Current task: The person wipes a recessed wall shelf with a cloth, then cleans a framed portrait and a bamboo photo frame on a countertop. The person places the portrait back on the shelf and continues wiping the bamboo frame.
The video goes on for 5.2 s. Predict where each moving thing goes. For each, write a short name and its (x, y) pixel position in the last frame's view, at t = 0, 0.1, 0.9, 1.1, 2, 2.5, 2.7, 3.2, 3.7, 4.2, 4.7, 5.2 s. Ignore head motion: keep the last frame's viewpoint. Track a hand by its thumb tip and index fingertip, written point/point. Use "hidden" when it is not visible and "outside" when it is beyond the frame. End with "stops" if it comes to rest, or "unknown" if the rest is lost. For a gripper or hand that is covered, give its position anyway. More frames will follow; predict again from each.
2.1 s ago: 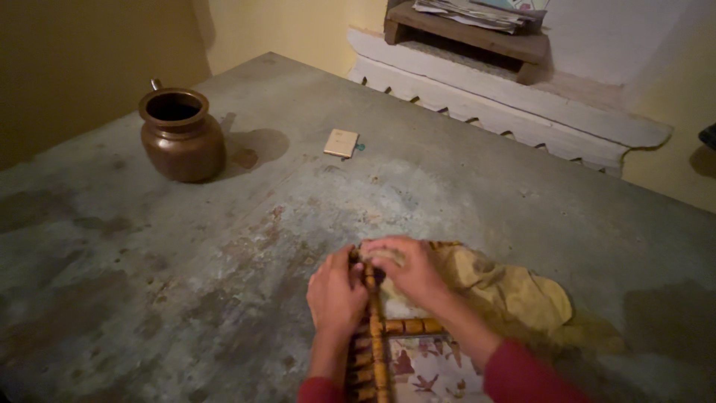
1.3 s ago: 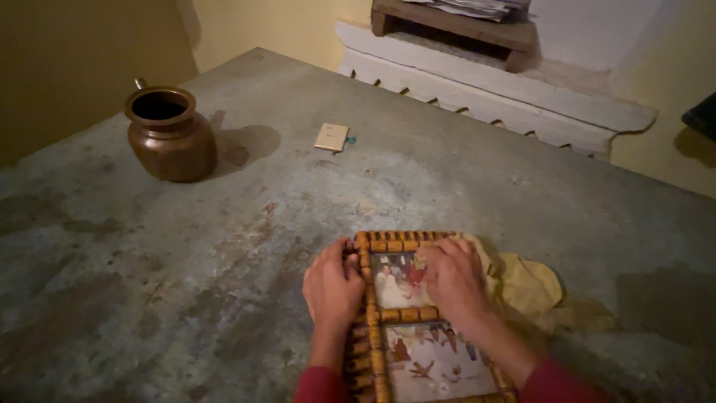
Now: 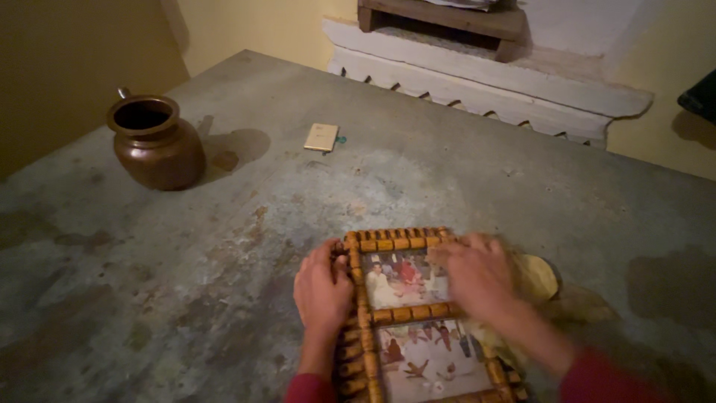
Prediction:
yellowish cleaning cloth: (528, 289) (531, 289) (523, 285) (510, 297) (509, 293) (505, 284) (506, 286) (499, 289) (498, 290) (520, 288) (515, 299) (508, 305)
left hand: (339, 259)/(334, 243) (342, 260)/(335, 243) (364, 282)/(331, 236) stops
right hand: (463, 282)/(428, 258) (471, 283)/(442, 261) (474, 330)/(442, 287) (429, 337)/(395, 297) (395, 316)/(376, 304) (436, 294)/(394, 300) (419, 274)/(403, 283) (399, 299)/(377, 299) (395, 281)/(370, 256) (449, 270)/(440, 257) (438, 322)/(412, 291) (445, 379)/(398, 349)

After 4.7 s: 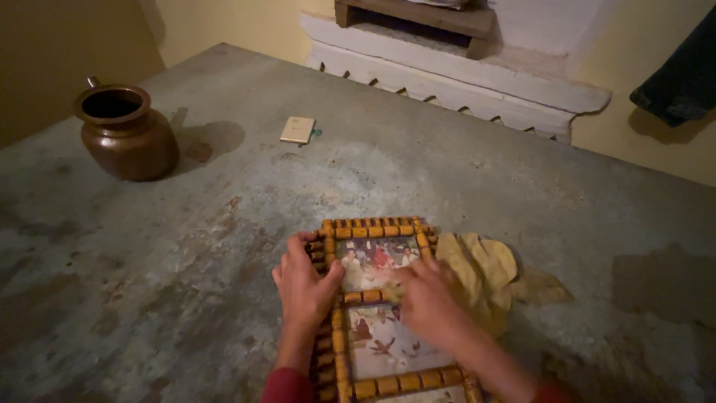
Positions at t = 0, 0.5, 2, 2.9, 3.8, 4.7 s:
yellowish cleaning cloth: (479, 276) (470, 282) (484, 283) (476, 283) (463, 300) (501, 320)
left hand: (338, 264)/(309, 236) (337, 264)/(308, 238) (335, 314)/(317, 277) (334, 314)/(313, 279) (344, 323)/(321, 285) (345, 325)/(317, 291)
right hand: (408, 300)/(384, 273) (413, 352)/(369, 327) (441, 363)/(418, 364) (465, 358)/(439, 355) (377, 333)/(358, 319) outside/(453, 381)

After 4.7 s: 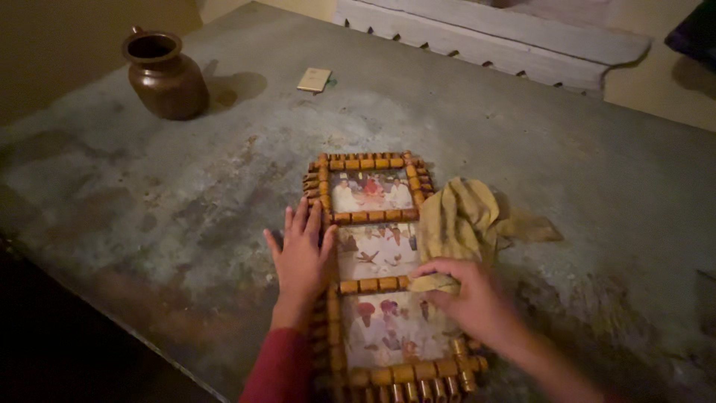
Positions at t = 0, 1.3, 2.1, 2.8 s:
yellowish cleaning cloth: (461, 227) (445, 263) (448, 257) (441, 261)
left hand: (333, 229)/(313, 202) (324, 272)/(311, 244) (288, 285)/(276, 239) (291, 288)/(278, 238)
right hand: (424, 296)/(414, 274) (393, 356)/(369, 348) (329, 273)/(311, 262) (374, 303)/(343, 294)

